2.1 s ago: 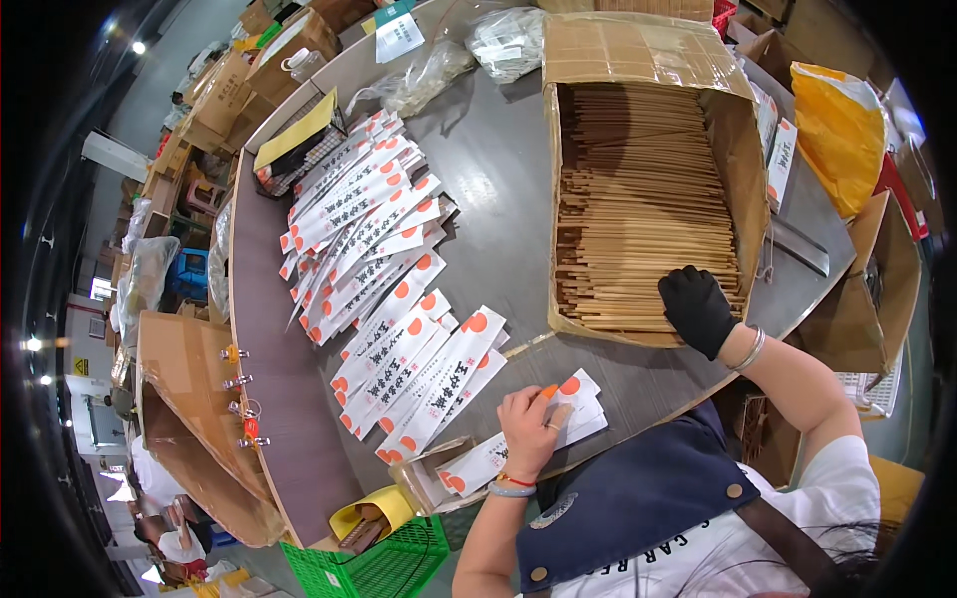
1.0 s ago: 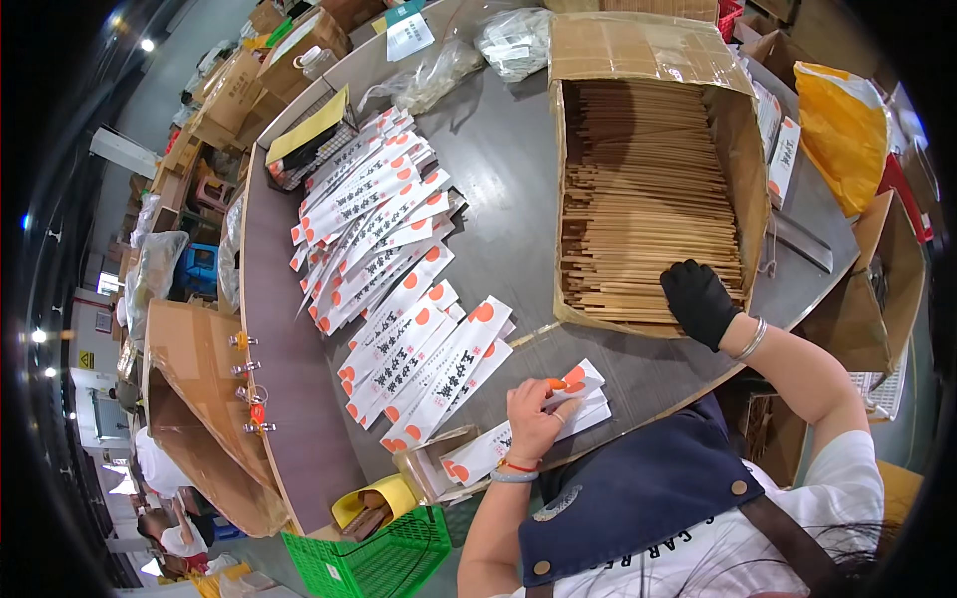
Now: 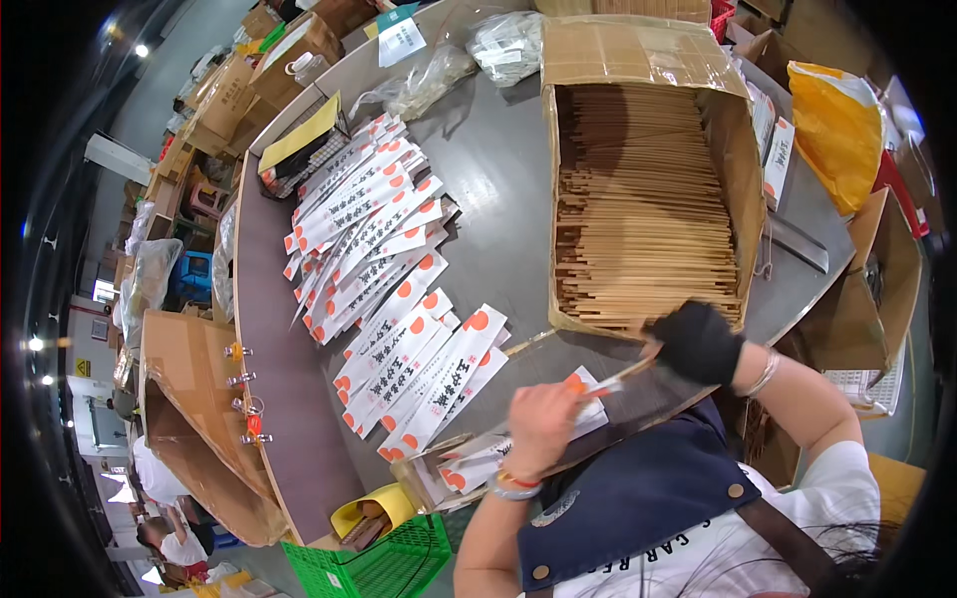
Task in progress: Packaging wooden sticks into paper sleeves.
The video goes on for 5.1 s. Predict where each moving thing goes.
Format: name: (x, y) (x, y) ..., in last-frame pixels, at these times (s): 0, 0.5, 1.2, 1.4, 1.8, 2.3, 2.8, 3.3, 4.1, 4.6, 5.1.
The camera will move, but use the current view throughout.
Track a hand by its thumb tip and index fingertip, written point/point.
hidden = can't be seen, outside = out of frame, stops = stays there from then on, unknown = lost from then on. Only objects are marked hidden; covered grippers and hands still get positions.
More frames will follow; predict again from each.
white printed paper sleeve: (526, 426) (444, 378) (444, 378) (444, 378) (444, 378) (444, 378) hidden hidden hidden hidden hidden
white printed paper sleeve: hidden (522, 434) (523, 434) (522, 430) (520, 433) (486, 389) (448, 376) stops
pair of wooden chopsticks: hidden hidden (650, 341) (665, 361) (668, 363) hidden hidden hidden hidden hidden hidden
left hand: (585, 403)/(582, 391) (571, 416)/(557, 396) (567, 413)/(559, 406) (567, 408)/(559, 405) (566, 410)/(561, 404) (541, 383)/(536, 366) (524, 401)/(511, 383) (528, 398)/(518, 381) (528, 400)/(519, 385) (540, 404)/(533, 386) (560, 416)/(552, 394)
right hand: (652, 349)/(647, 338) (673, 295)/(665, 259) (678, 346)/(670, 328) (691, 368)/(671, 353) (694, 361)/(677, 354) (649, 361)/(630, 331) (670, 284)/(670, 280) (672, 285)/(674, 275) (672, 297)/(672, 284) (786, 352)/(785, 330) (722, 344)/(721, 321)

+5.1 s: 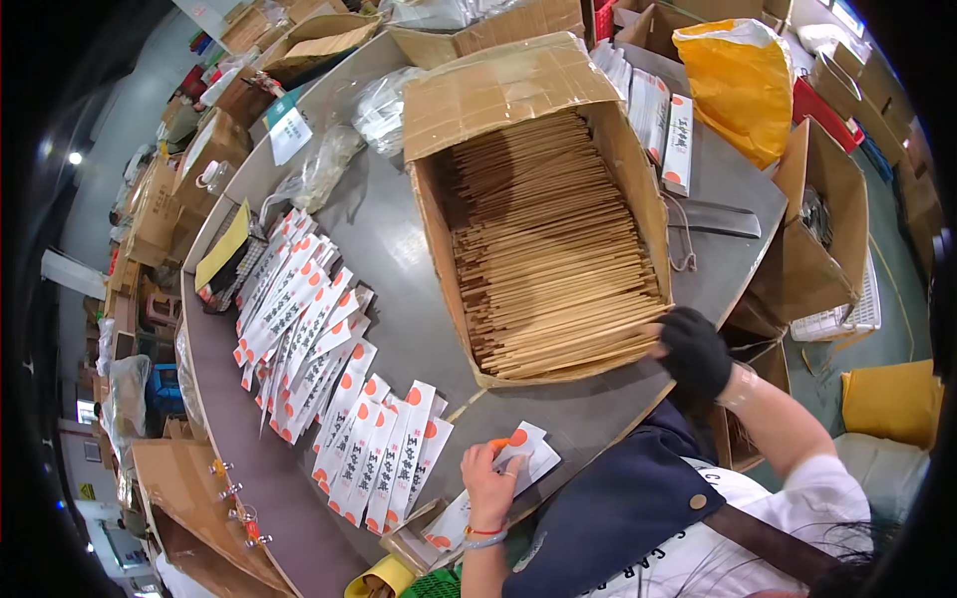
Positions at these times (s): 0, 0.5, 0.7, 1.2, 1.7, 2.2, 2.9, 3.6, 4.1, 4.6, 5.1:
white printed paper sleeve: (487, 484) (486, 483) (487, 481) (485, 486) (436, 455) (403, 455) (403, 455) hidden hidden hidden hidden
white printed paper sleeve: hidden hidden hidden hidden (488, 479) (486, 487) (484, 485) (411, 456) stops
pair of wooden chopsticks: hidden (603, 314) (599, 317) (592, 403) hidden hidden hidden hidden hidden hidden hidden
left hand: (520, 461)/(506, 442) (528, 456)/(511, 442) (527, 455)/(516, 449) (532, 456)/(529, 451) (498, 447)/(485, 431) (523, 452)/(508, 446) (527, 459)/(528, 449) (530, 469)/(496, 442) (516, 453)/(501, 445) (517, 445)/(506, 436) (528, 442)/(506, 432)
right hand: (659, 352)/(650, 331) (607, 332)/(598, 320) (618, 329)/(610, 320) (611, 398)/(606, 392) (589, 375)/(574, 339) (626, 306)/(619, 297) (597, 382)/(578, 364) (601, 338)/(602, 330) (656, 337)/(658, 329) (659, 369)/(660, 352) (603, 353)/(600, 340)

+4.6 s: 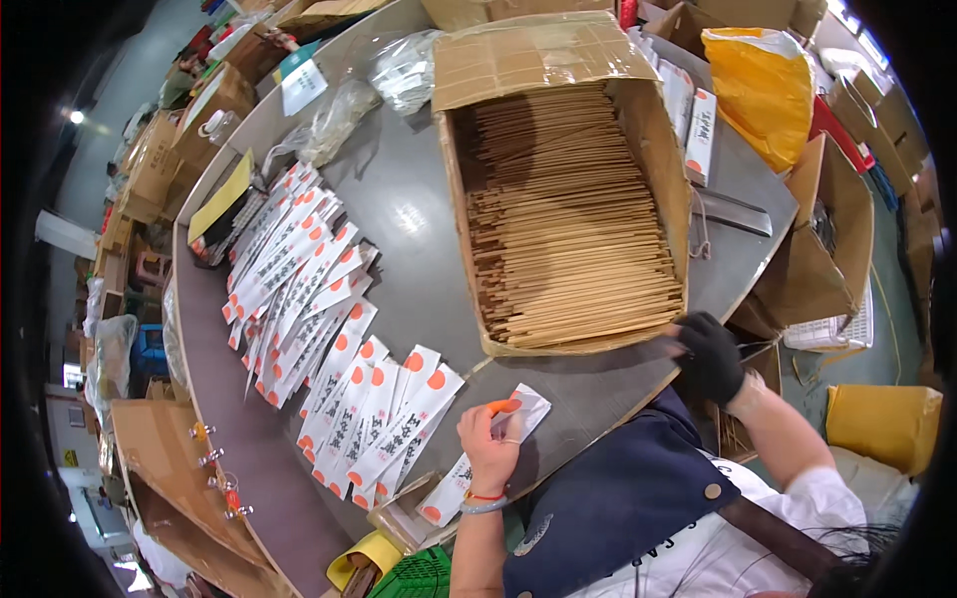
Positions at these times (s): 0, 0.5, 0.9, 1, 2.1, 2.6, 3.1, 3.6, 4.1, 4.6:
white printed paper sleeve: (486, 453) (487, 454) (484, 455) (484, 455) (400, 427) (400, 427) (400, 427) hidden hidden hidden
white printed paper sleeve: hidden hidden hidden hidden (490, 458) (493, 455) (489, 434) (364, 427) stops
white printed paper sleeve: hidden hidden hidden hidden hidden hidden (471, 471) (482, 456) stops
pair of wooden chopsticks: hidden hidden hidden hidden hidden hidden hidden (589, 288) (612, 371) (590, 369)
left hand: (519, 419)/(508, 409) (530, 417)/(509, 404) (525, 419)/(513, 412) (527, 422)/(517, 416) (534, 421)/(516, 411) (533, 429)/(522, 424) (550, 417)/(545, 408) (525, 417)/(509, 404) (528, 427)/(520, 424) (550, 421)/(542, 411)
right hand: (670, 353)/(673, 335) (615, 331)/(615, 317) (633, 361)/(618, 348) (631, 368)/(616, 356) (615, 299)/(610, 288) (629, 361)/(599, 363) (578, 408)/(549, 361) (630, 298)/(627, 290) (628, 372)/(608, 361) (602, 357)/(594, 339)

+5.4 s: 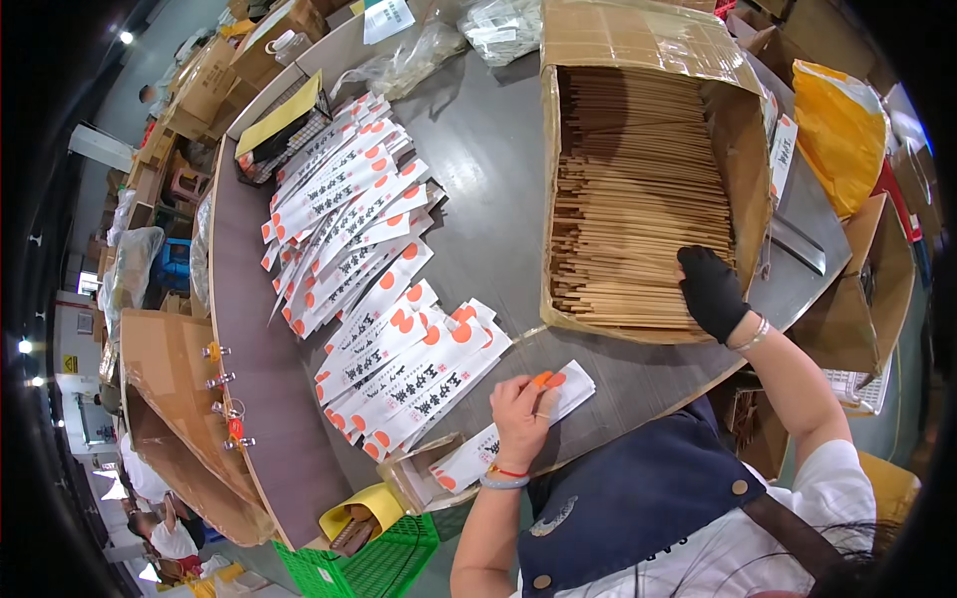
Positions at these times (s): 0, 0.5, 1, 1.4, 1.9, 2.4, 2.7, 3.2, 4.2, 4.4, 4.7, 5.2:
white printed paper sleeve: (511, 428) (512, 425) (449, 363) (399, 358) (399, 358) (399, 358) hidden hidden hidden hidden hidden hidden
white printed paper sleeve: hidden hidden (518, 421) (509, 426) (510, 425) (516, 400) (357, 333) stops
white printed paper sleeve: hidden hidden hidden hidden hidden (502, 439) (514, 430) (516, 429) (398, 351) stops
pair of wooden chopsticks: hidden hidden hidden hidden hidden hidden hidden hidden hidden hidden (672, 324) (663, 364)
left hand: (559, 396)/(549, 384) (569, 400)/(561, 391) (531, 368)/(517, 350) (564, 395)/(550, 378) (566, 404)/(554, 394) (605, 403)/(607, 388) (566, 403)/(552, 386) (568, 404)/(555, 390) (563, 407)/(551, 379) (563, 403)/(551, 388) (561, 395)/(548, 388) (568, 407)/(563, 400)
right hand: (681, 277)/(679, 267) (668, 363)/(661, 355) (647, 330)/(646, 285) (675, 311)/(673, 300) (669, 368)/(648, 347) (616, 409)/(585, 365) (666, 315)/(668, 302) (672, 317)/(671, 305) (665, 325)/(661, 308) (664, 323)/(663, 311) (676, 332)/(670, 320) (659, 378)/(650, 365)

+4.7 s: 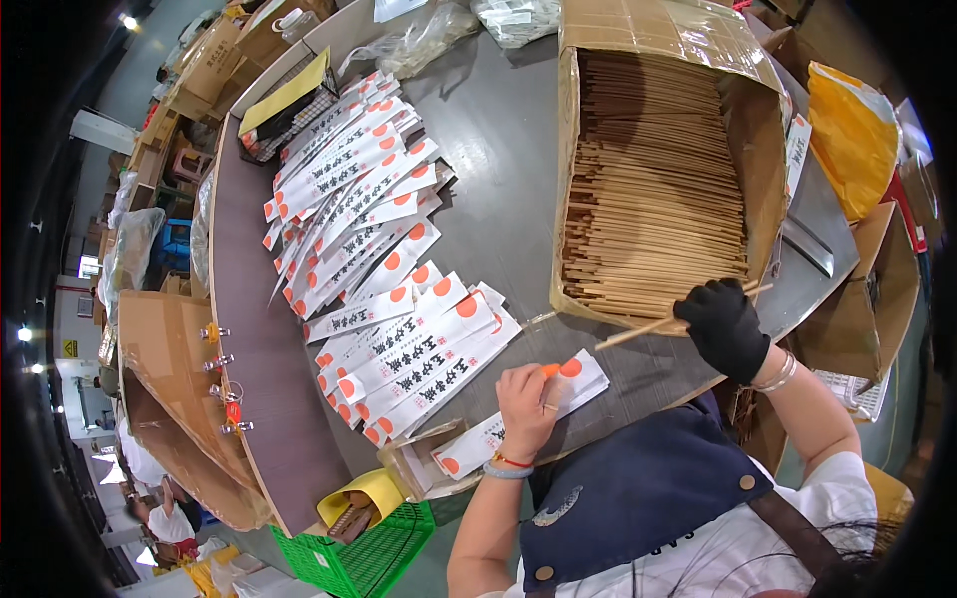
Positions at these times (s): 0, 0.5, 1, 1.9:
white printed paper sleeve: (520, 414) (520, 414) (445, 330) (393, 302)
pair of wooden chopsticks: (683, 317) (673, 357) hidden hidden
left hand: (567, 383)/(555, 375) (575, 396)/(570, 388) (558, 366)/(548, 349) (573, 389)/(563, 382)
right hand: (687, 325)/(682, 312) (668, 371)/(659, 357) (666, 312)/(664, 275) (688, 358)/(672, 343)

